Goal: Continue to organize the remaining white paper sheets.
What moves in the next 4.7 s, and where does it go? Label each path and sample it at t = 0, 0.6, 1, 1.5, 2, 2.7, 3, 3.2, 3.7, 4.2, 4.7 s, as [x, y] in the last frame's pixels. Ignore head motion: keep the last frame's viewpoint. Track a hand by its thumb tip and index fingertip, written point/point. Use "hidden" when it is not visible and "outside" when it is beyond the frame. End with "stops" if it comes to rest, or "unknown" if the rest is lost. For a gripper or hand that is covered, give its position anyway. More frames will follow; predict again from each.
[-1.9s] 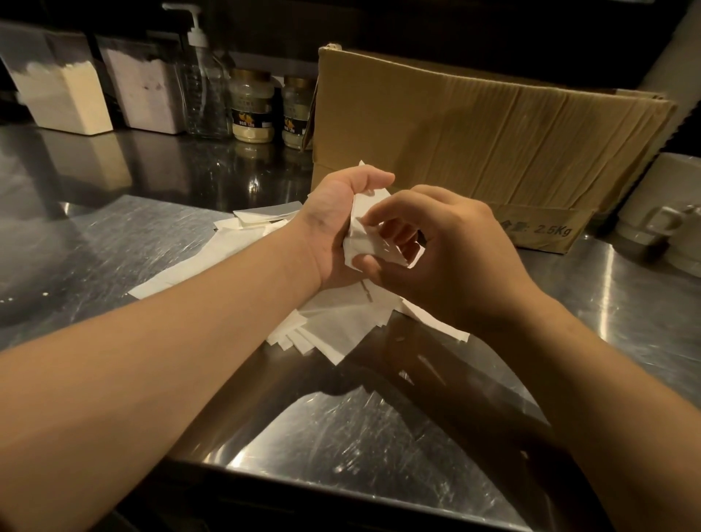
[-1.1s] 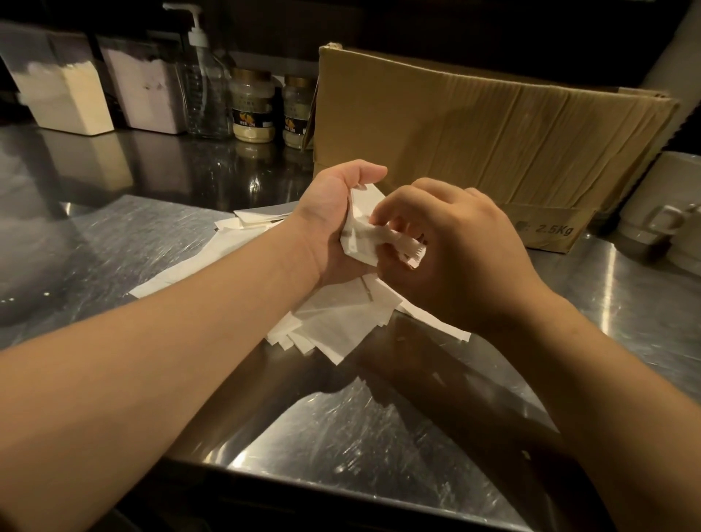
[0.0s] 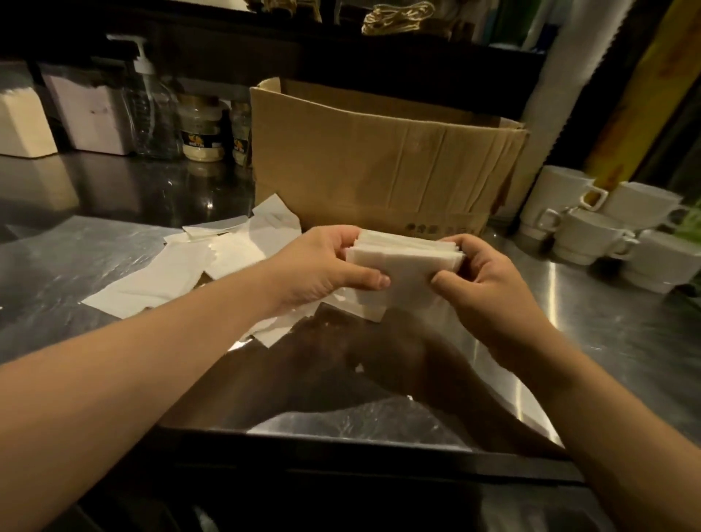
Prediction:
thick stack of white paper sheets: [405, 267] [455, 306] [455, 313] [449, 303] [446, 313] stops
left hand: [384, 286]/[385, 250] [457, 350]/[449, 277] [430, 339]/[447, 305] [443, 337]/[447, 292] [436, 326]/[436, 298] [433, 325]/[433, 300] [431, 326]/[434, 297] [434, 328]/[434, 299] [434, 333]/[424, 275] [452, 332]/[428, 245] [444, 331]/[431, 248]
right hand: [425, 280]/[428, 253] [466, 322]/[466, 268] [456, 330]/[466, 266] [447, 331]/[471, 267] [426, 269]/[427, 272] [419, 270]/[425, 275] [429, 271]/[431, 264] [436, 265]/[435, 257] [474, 243]/[457, 232] [444, 258]/[428, 252] [463, 237]/[455, 242]

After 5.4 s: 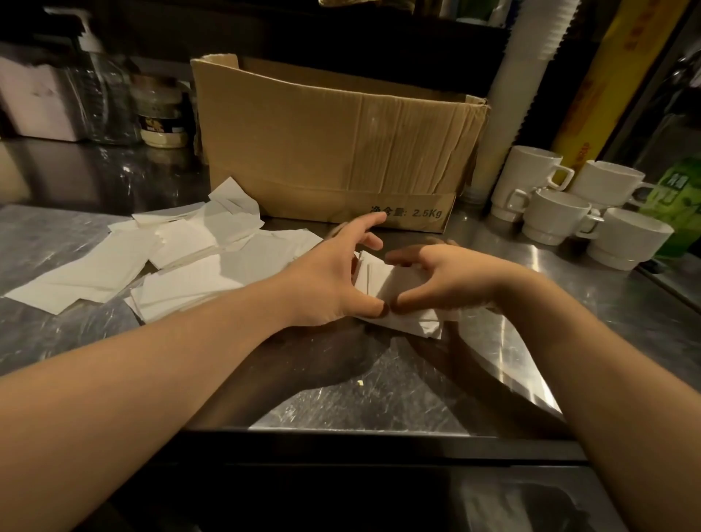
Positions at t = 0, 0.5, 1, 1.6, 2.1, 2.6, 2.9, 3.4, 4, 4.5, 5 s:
thick stack of white paper sheets: [394, 294] [390, 262] [407, 281] [404, 281] [402, 279] [404, 277] [399, 281] [401, 283] [399, 286] [405, 283] [395, 256]
left hand: [386, 309]/[385, 213] [383, 303]/[383, 216] [389, 298]/[389, 266] [397, 309]/[392, 261] [390, 296]/[393, 264] [404, 306]/[401, 271] [402, 300]/[395, 276] [389, 308]/[398, 272] [388, 303]/[397, 278] [394, 291]/[393, 281] [387, 268]/[380, 252]
right hand: [389, 305]/[382, 254] [397, 271]/[385, 241] [424, 290]/[444, 255] [439, 292]/[446, 284] [423, 300]/[438, 229] [406, 297]/[423, 224] [412, 290]/[410, 249] [402, 302]/[409, 273] [401, 304]/[399, 283] [412, 300]/[411, 276] [411, 252]/[408, 234]

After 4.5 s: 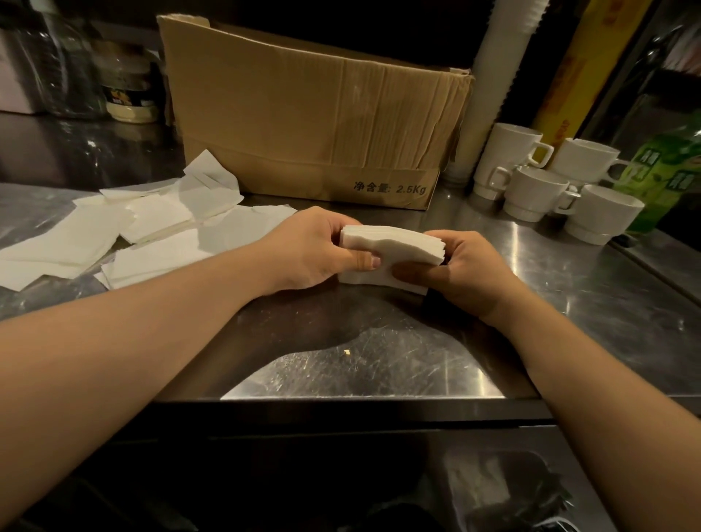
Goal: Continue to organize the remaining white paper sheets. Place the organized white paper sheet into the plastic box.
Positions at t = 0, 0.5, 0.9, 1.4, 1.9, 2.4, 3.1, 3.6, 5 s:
thick stack of white paper sheets: [390, 255] [380, 227] [325, 162] outside outside outside outside outside outside
left hand: [380, 263]/[378, 253] [372, 239]/[365, 224] [325, 199]/[317, 177] [255, 37]/[257, 21] outside outside outside outside outside
right hand: [397, 272]/[397, 247] [396, 222]/[393, 205] [320, 123]/[324, 113] outside outside outside outside outside outside

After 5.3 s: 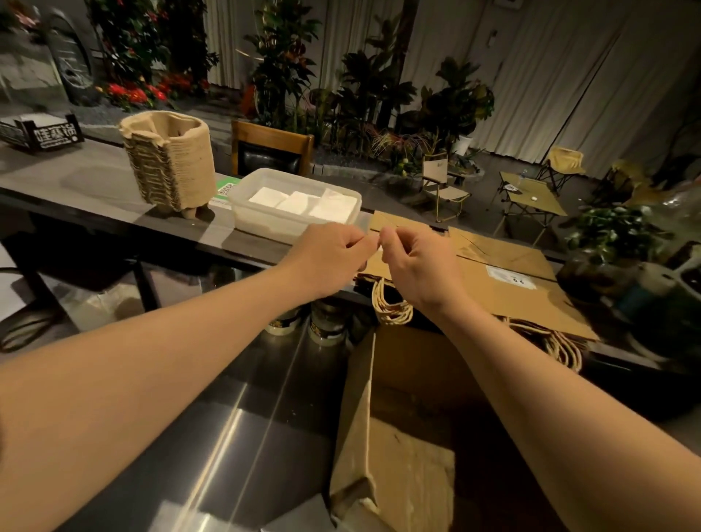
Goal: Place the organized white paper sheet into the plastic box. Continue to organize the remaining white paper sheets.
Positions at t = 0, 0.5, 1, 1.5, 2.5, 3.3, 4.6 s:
left hand: [374, 231]/[357, 270] [395, 396]/[375, 448] outside outside outside outside outside
right hand: [384, 224]/[378, 253] [414, 394]/[415, 430] outside outside outside outside outside

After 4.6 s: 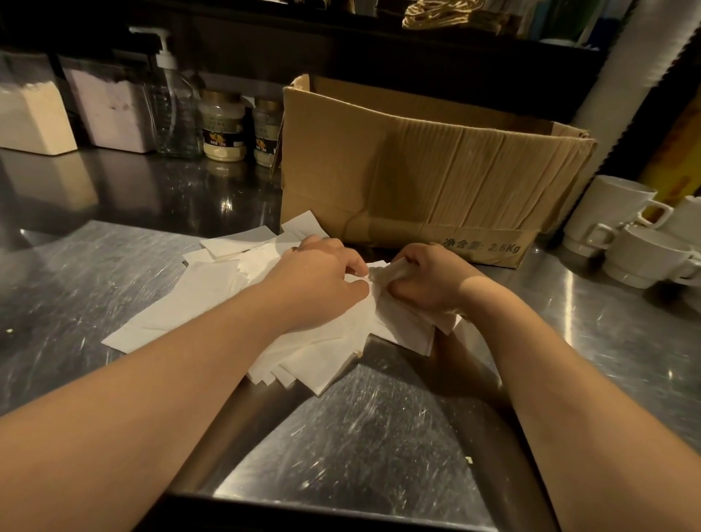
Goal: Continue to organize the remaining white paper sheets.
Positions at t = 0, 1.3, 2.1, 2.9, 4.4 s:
thin stack of white paper sheets: [405, 307] [419, 309] [406, 248] [358, 254] [316, 219]
left hand: [368, 275]/[370, 265] [370, 275]/[371, 273] [370, 206]/[375, 249] [373, 260]/[390, 248] [323, 184]/[352, 198]
right hand: [384, 280]/[388, 271] [386, 288]/[400, 275] [398, 214]/[395, 216] [360, 228]/[363, 217] [371, 220]/[375, 223]

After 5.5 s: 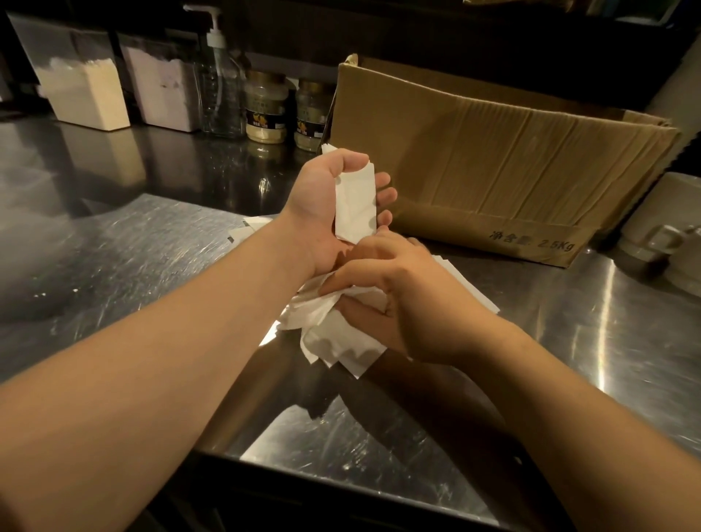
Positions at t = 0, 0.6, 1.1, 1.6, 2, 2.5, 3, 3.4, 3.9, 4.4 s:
thin stack of white paper sheets: [354, 200] [385, 211] [398, 215] [400, 221] [384, 230] [397, 240] [392, 252] [399, 243] [391, 241] [383, 225]
left hand: [367, 163]/[388, 180] [388, 163]/[414, 187] [378, 143]/[430, 191] [401, 166]/[437, 198] [385, 156]/[408, 203] [390, 156]/[438, 211] [423, 184]/[444, 226] [439, 211]/[444, 228] [428, 217]/[440, 223] [414, 196]/[420, 212]
right hand: [339, 301]/[320, 289] [412, 216]/[422, 223] [418, 216]/[414, 219] [445, 191]/[441, 193] [456, 185]/[455, 196] [427, 201]/[427, 205] [413, 211]/[422, 208] [427, 200]/[434, 203] [422, 208]/[414, 193] [446, 191]/[448, 187]

